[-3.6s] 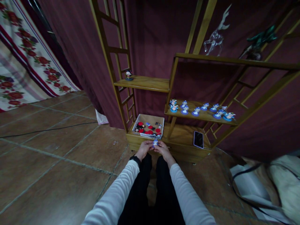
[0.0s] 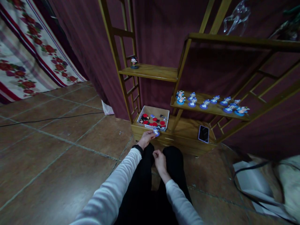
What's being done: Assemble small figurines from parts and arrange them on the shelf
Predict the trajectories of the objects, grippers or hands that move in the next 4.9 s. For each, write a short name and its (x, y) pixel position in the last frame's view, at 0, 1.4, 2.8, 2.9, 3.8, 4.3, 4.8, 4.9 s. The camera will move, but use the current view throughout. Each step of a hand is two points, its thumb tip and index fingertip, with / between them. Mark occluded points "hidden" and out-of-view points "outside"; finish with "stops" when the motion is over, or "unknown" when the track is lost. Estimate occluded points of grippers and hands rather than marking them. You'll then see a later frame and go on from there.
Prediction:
small blue and white figurine: (156, 132) (158, 133) (160, 133) (160, 133) (160, 135) stops
left hand: (158, 135)/(156, 133) (159, 136)/(158, 133) (160, 136)/(159, 133) (160, 136)/(160, 133) (159, 137)/(162, 132) (159, 138)/(164, 133) stops
right hand: (154, 153)/(153, 153) (160, 135)/(159, 132) (161, 135)/(161, 134) (161, 135)/(160, 134) (161, 137)/(163, 133) stops

